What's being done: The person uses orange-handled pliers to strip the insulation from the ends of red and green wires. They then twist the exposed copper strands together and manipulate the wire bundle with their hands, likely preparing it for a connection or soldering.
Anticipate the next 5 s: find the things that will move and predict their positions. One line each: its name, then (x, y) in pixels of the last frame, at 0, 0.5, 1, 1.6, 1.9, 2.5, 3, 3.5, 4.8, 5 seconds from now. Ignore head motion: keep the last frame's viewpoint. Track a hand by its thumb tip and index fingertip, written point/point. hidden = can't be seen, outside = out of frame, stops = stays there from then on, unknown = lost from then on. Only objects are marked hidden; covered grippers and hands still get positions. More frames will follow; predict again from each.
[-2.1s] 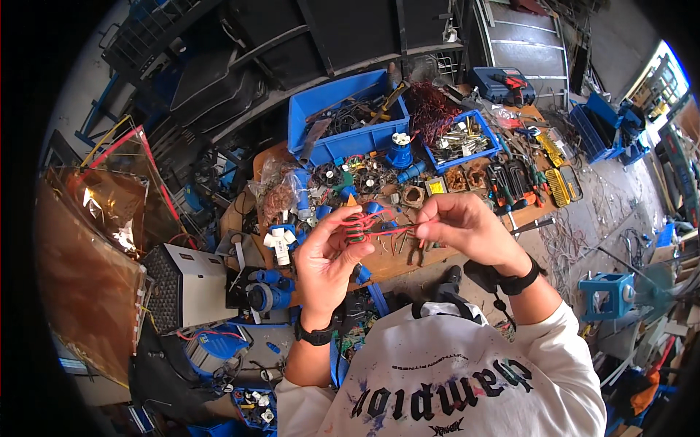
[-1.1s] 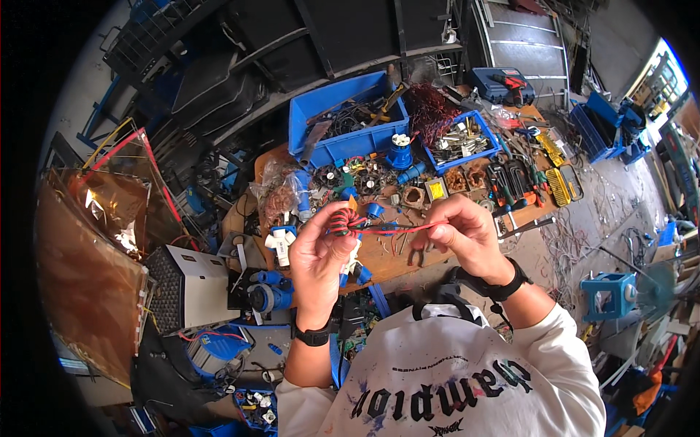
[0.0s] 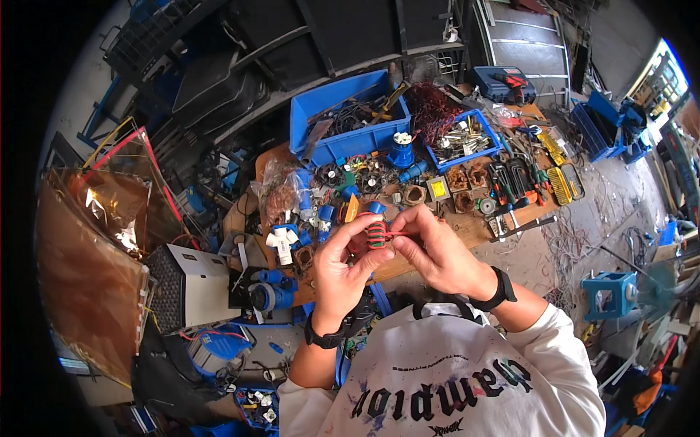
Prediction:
green ring core wound with red and black wires: (376, 235) (365, 235) (377, 235) (361, 234) (364, 237) (388, 244) (368, 242) (385, 244) (449, 200) (455, 213)
left hand: (392, 253)/(375, 217) (382, 255)/(363, 214) (392, 252)/(372, 218) (380, 252)/(359, 217) (383, 253)/(365, 221) (405, 266)/(391, 228) (385, 256)/(368, 223) (397, 261)/(385, 227) (288, 222)/(295, 213) (251, 220)/(259, 207)
right hand: (394, 241)/(399, 226) (407, 236)/(407, 232) (403, 244)/(406, 225) (421, 232)/(417, 230) (421, 238)/(420, 235) (409, 247)/(410, 239) (415, 239)/(409, 234) (399, 246)/(407, 239) (469, 198)/(433, 179) (483, 200)/(434, 198)

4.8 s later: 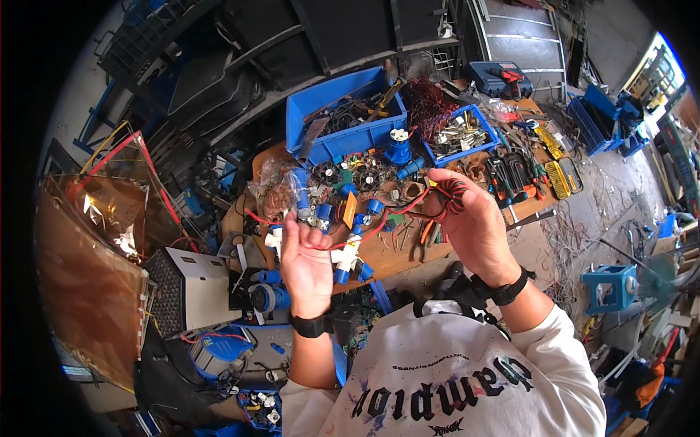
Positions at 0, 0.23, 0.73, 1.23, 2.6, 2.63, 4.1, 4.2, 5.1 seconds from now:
green ring core wound with red and black wires: (448, 196) (455, 209) (451, 236) (436, 214) (510, 197) (510, 196) (532, 183) (533, 184) (526, 184)
left hand: (286, 221)/(293, 212) (249, 221)/(256, 207) (295, 199)/(308, 200) (364, 219)/(381, 230) (528, 216)/(508, 179) (529, 215)/(508, 178) (553, 205)/(532, 163) (552, 207)/(532, 164) (540, 200)/(522, 166)
right hand: (469, 193)/(432, 175) (483, 195)/(434, 194) (479, 222)/(425, 247) (444, 218)/(420, 194) (525, 199)/(522, 193) (525, 198)/(522, 191) (550, 178)/(539, 171) (554, 177)/(541, 172) (537, 190)/(545, 182)

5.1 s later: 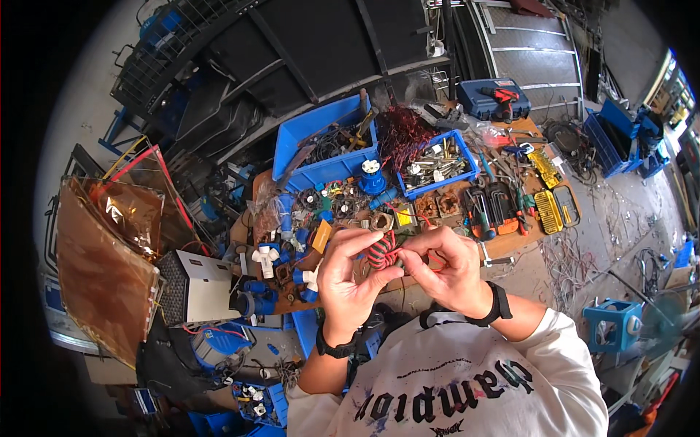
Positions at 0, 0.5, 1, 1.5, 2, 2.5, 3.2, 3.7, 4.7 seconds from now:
green ring core wound with red and black wires: (382, 253) (371, 245) (377, 248) (392, 250) (396, 253) (397, 259) (397, 269) (369, 250) (344, 249)
left hand: (403, 271)/(377, 235) (380, 255)/(362, 231) (374, 255)/(361, 231) (393, 259)/(386, 234) (397, 265)/(395, 238) (400, 269)/(398, 242) (393, 268)/(402, 248) (367, 256)/(362, 233) (348, 259)/(335, 241)
right hand: (402, 259)/(411, 252) (400, 265)/(400, 249) (417, 247)/(406, 225) (413, 252)/(413, 238) (421, 254)/(422, 245) (426, 259)/(424, 253) (426, 269)/(424, 263) (429, 255)/(428, 220) (380, 267)/(377, 243)

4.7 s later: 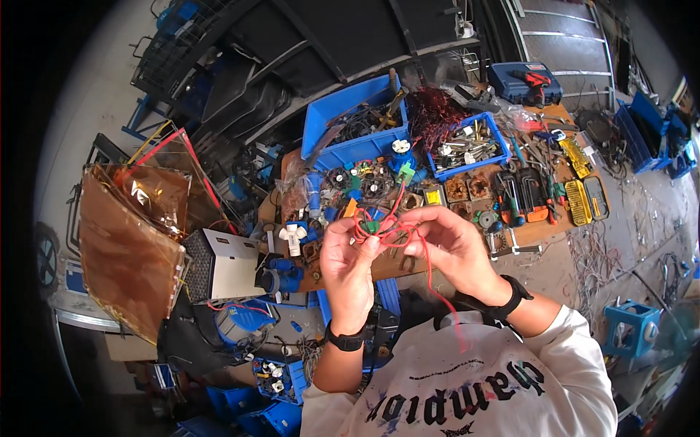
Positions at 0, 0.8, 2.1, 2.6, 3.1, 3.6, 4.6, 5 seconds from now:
green ring core wound with red and black wires: (371, 227) (279, 240) (261, 233) (278, 244) (242, 242) (251, 235) (275, 250) (279, 250)
left hand: (375, 238)/(362, 219) (273, 245)/(278, 232) (249, 235)/(259, 222) (278, 246)/(286, 238) (229, 244)/(239, 231) (242, 240)/(247, 221) (271, 256)/(272, 238) (270, 255)/(274, 239)
right hand: (407, 247)/(405, 222) (335, 240)/(336, 239) (347, 248)/(347, 245) (314, 257)/(319, 241) (320, 249)/(320, 252) (318, 269)/(320, 261) (290, 265)/(291, 258) (299, 267)/(301, 262)

